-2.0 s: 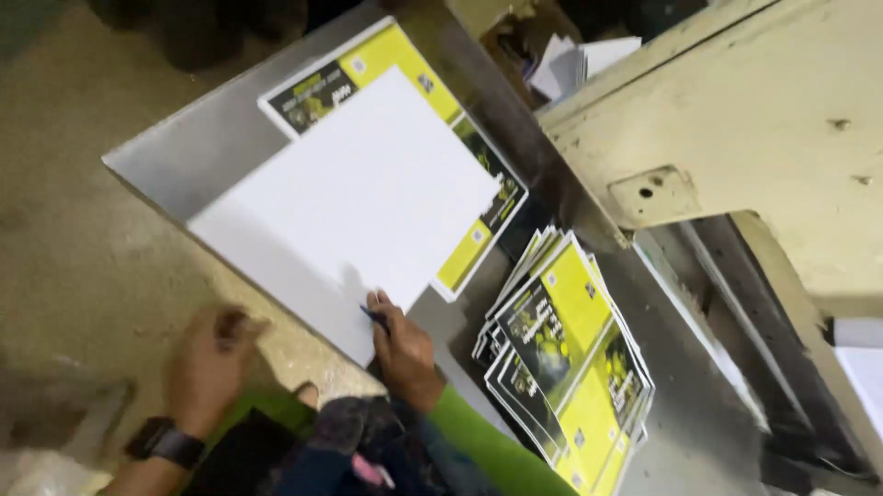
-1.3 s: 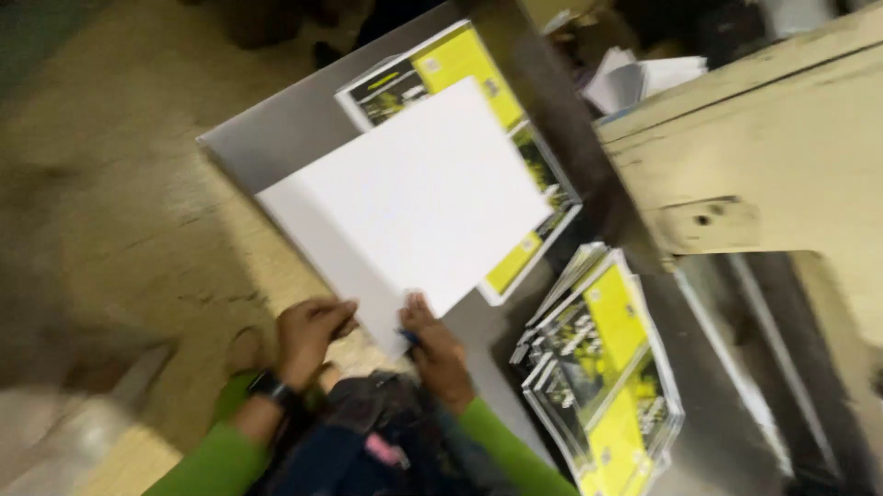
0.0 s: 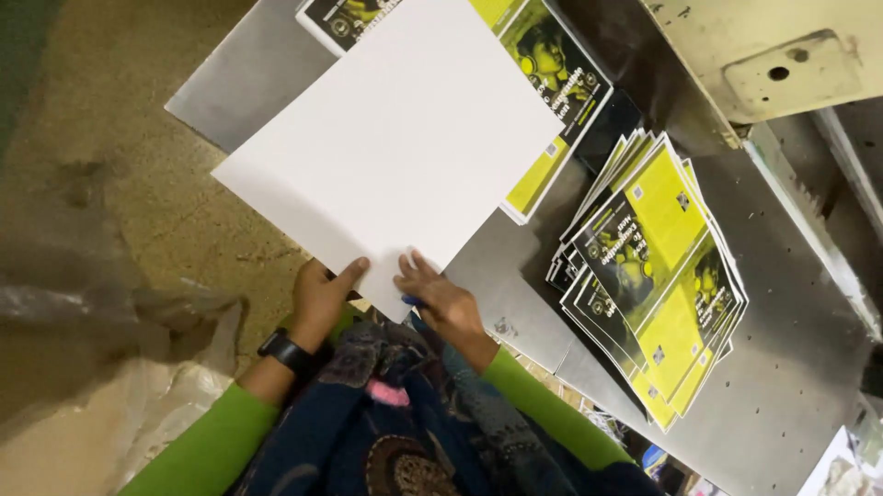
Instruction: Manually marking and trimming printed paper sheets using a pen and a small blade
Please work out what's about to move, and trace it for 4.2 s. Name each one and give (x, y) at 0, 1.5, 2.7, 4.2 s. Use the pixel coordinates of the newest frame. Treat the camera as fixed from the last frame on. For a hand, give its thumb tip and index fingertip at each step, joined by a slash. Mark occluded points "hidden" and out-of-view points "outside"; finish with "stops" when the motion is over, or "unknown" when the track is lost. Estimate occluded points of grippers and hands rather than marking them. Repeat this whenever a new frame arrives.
yellow and black printed sheet with white back: (392, 145) (683, 260) (676, 289) (676, 289)
yellow and black printed sheet with white back: (524, 62) (524, 62) (497, 119) (404, 145)
blue pen-like blade: (413, 300) (767, 399) (597, 303) (510, 262)
left hand: (351, 266)/(342, 270) (476, 201)/(493, 180) (449, 189)/(453, 189) (352, 276)/(416, 245)
right hand: (414, 304)/(395, 282) (734, 371)/(742, 371) (629, 262)/(568, 250) (476, 267)/(493, 274)

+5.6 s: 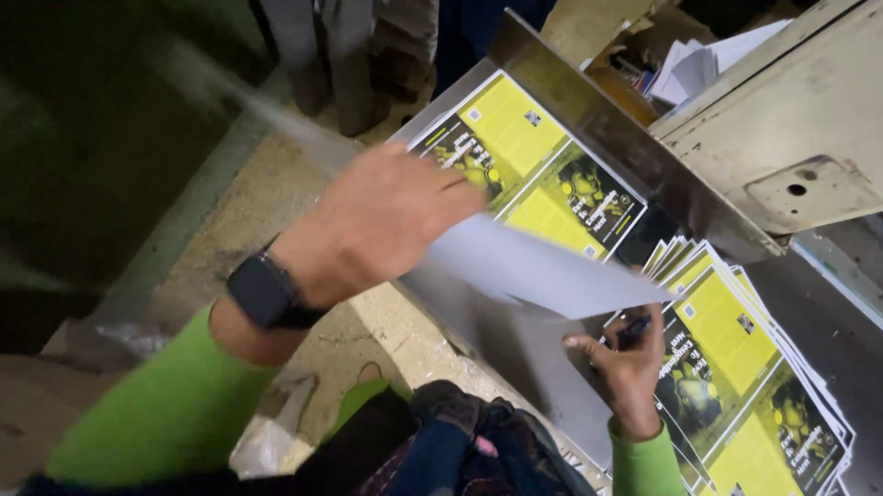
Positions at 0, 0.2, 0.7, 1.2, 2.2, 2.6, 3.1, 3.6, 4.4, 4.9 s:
yellow and black printed sheet with white back: (462, 241) (446, 245) (486, 227) (485, 223) (466, 210) (446, 203) (457, 203) (467, 212) (467, 215) (473, 221)
blue pen-like blade: (633, 331) (599, 322) (582, 305) (402, 245) (377, 224) (394, 238) (413, 254) (430, 270) (482, 310) (510, 333)
left hand: (455, 217)/(457, 223) (506, 112)/(581, 116) (359, 202)/(328, 162) (374, 207)/(357, 178) (375, 205)/(360, 177) (371, 201)/(362, 175) (392, 224)/(379, 207) (425, 242)/(430, 217) (406, 246)/(438, 208) (411, 237)/(434, 213)
right hand: (573, 339)/(637, 278) (560, 304)/(586, 335) (553, 303)/(586, 298) (398, 256)/(399, 234) (376, 226)/(372, 219) (394, 243)/(385, 229) (413, 258)/(406, 247) (429, 274)/(425, 267) (481, 313)/(473, 303) (506, 336)/(499, 325)

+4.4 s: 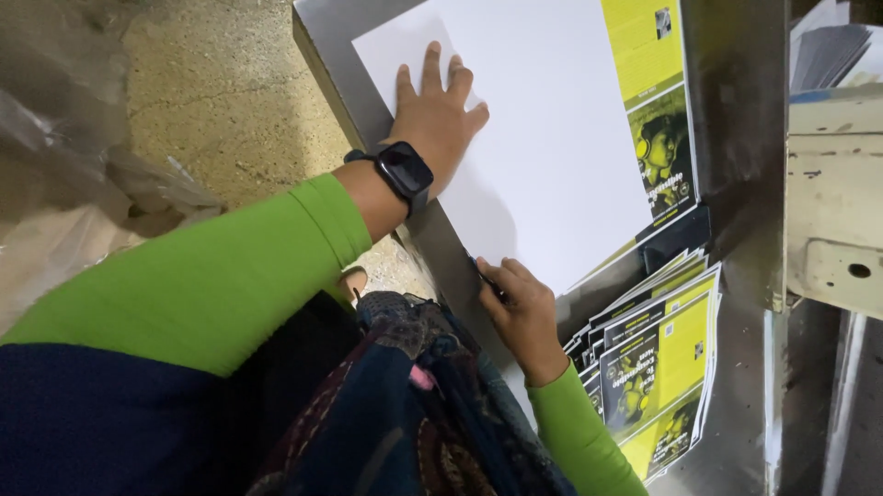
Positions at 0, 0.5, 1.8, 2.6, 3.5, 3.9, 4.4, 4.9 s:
yellow and black printed sheet with white back: (517, 138) (520, 148) (518, 168) (471, 162) (489, 167) (494, 179) (494, 172) (489, 169)
blue pen-like blade: (487, 278) (506, 314) (546, 355) (472, 351) (470, 344) (469, 347) stops
left hand: (416, 144)/(480, 104) (426, 131)/(471, 107) (414, 148)/(469, 94) (430, 300)/(422, 293) (240, 43)/(197, 14) (301, 46)/(299, 39) (369, 178)/(367, 180) (387, 310)/(389, 315)
right hand: (484, 281)/(479, 264) (501, 317)/(497, 298) (540, 356)/(541, 350) (472, 358)/(475, 351) (464, 355)/(465, 345) (461, 358)/(464, 350) (455, 357)/(462, 343) (458, 357)/(462, 343)

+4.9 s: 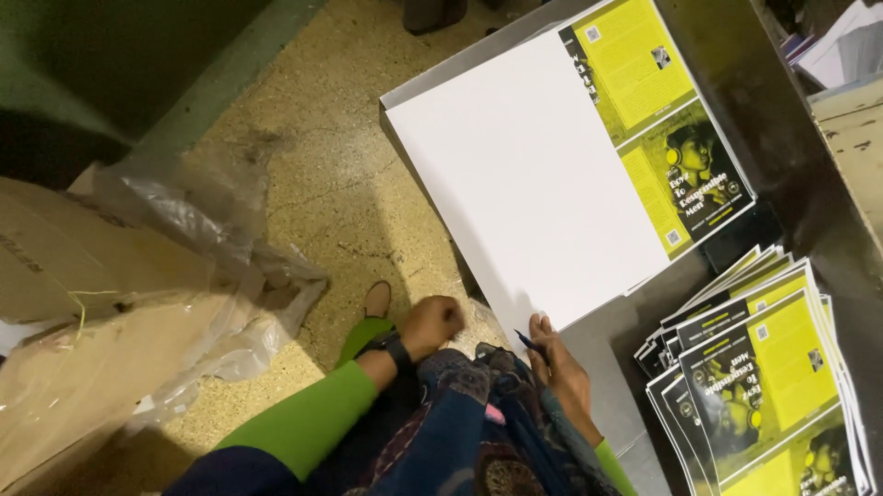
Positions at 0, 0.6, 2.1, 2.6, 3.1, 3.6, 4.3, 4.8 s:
yellow and black printed sheet with white back: (531, 186) (513, 179) (572, 161) (566, 156) (559, 153) (564, 157) (570, 163) (571, 169)
blue pen-like blade: (531, 344) (510, 336) (450, 157) (451, 157) (463, 188) (488, 244) (514, 301) (525, 318)
left hand: (462, 323)/(464, 327) (487, 280)/(458, 262) (460, 131)/(435, 66) (462, 135)/(454, 49) (458, 133)/(468, 137) (465, 155)/(468, 134) (463, 154)/(468, 129) (461, 148)/(460, 130)
right hand: (529, 356)/(531, 341) (505, 346)/(509, 335) (453, 167)/(452, 150) (451, 164)/(449, 146) (462, 193)/(458, 184) (481, 244)/(481, 239) (506, 300)/(507, 300) (518, 320)/(521, 321)

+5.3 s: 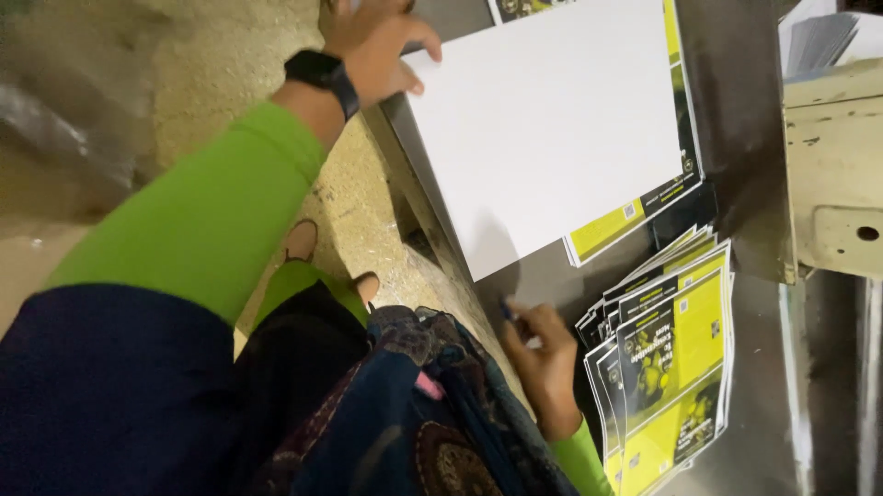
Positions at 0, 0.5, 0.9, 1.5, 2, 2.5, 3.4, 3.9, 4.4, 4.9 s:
yellow and black printed sheet with white back: (552, 127) (536, 145) (537, 147) (528, 143) (521, 138) (494, 132) (672, 331) (623, 357) (683, 365) (683, 365)
yellow and black printed sheet with white back: (628, 209) (628, 209) (628, 209) (628, 209) (628, 209) (628, 209) (628, 209) (628, 209) (672, 139) (498, 161)
blue pen-like blade: (512, 316) (469, 248) (468, 248) (473, 246) (478, 246) (608, 319) (726, 465) (726, 428) (725, 381) (563, 254)
left hand: (426, 95)/(435, 58) (336, 100)/(333, 102) (387, 151)/(383, 145) (459, 288)/(455, 282) (408, 211)/(405, 198) (325, 170)/(344, 177) (536, 210)/(589, 175) (526, 183)/(560, 156) (565, 174)/(579, 169) (418, 256)/(442, 250)
right hand: (505, 323)/(508, 298) (468, 256)/(468, 249) (467, 254)/(468, 251) (470, 250)/(468, 248) (477, 249)/(475, 236) (661, 304)/(617, 280) (705, 444)/(709, 453) (662, 445)/(671, 453) (726, 368)/(706, 349) (537, 257)/(547, 257)

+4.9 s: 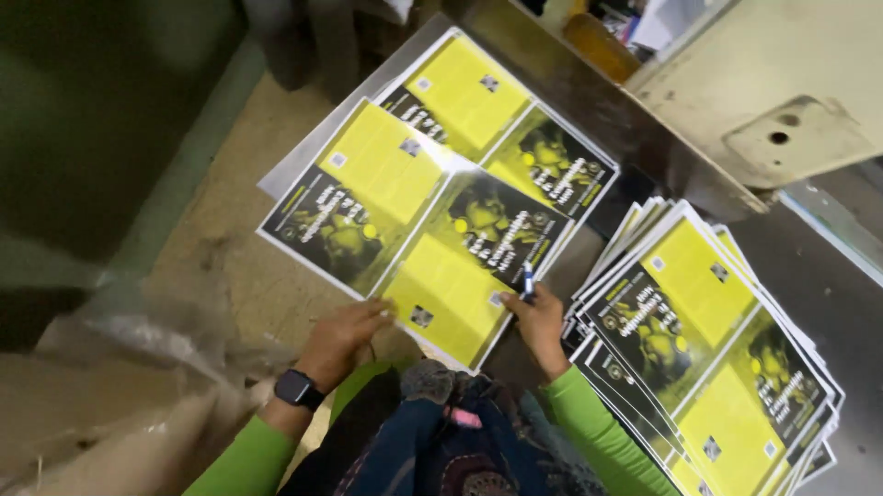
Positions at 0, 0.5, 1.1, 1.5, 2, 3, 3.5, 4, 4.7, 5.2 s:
yellow and black printed sheet with white back: (417, 234) (431, 219) (426, 227) (498, 223) (440, 154) (400, 145) (395, 144) (408, 152) (406, 161) (413, 168)
blue pen-like blade: (528, 282) (535, 287) (547, 298) (555, 299) (564, 300) (334, 222) (357, 235) (401, 261) (451, 287) (482, 302)
left hand: (375, 328)/(392, 317) (297, 279)/(285, 265) (270, 243)/(261, 226) (283, 140)/(274, 134) (331, 206)/(345, 206) (319, 203)/(316, 153) (314, 198)/(332, 192) (318, 201)/(334, 188) (305, 199)/(323, 183) (311, 196)/(327, 185)
right hand: (506, 295)/(518, 291) (502, 292)/(516, 297) (519, 302)/(527, 308) (602, 235)/(598, 243) (553, 292)/(555, 278) (340, 227)/(320, 215) (364, 241)/(350, 232) (402, 265)/(393, 259) (451, 291)/(443, 287) (478, 308)/(471, 301)

